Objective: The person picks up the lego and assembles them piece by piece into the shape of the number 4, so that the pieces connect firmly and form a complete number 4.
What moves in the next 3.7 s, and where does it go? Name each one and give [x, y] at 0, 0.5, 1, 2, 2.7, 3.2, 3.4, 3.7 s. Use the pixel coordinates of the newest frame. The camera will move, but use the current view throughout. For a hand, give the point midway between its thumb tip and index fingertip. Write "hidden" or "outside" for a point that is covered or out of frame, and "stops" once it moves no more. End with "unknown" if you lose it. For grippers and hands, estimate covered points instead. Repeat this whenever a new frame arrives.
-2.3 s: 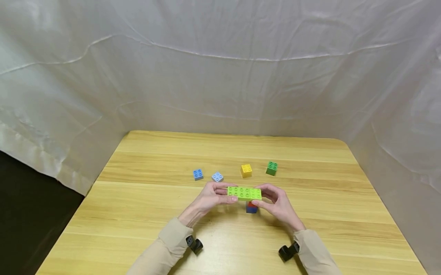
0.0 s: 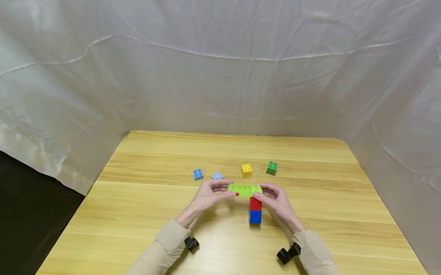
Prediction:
right hand: [256, 191] [254, 194] [254, 195] [254, 195] [254, 195] [272, 177] [279, 170] [277, 167]

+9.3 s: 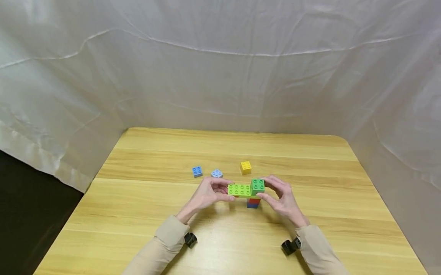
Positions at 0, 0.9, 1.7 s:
right hand: [259, 189] [263, 179] unknown

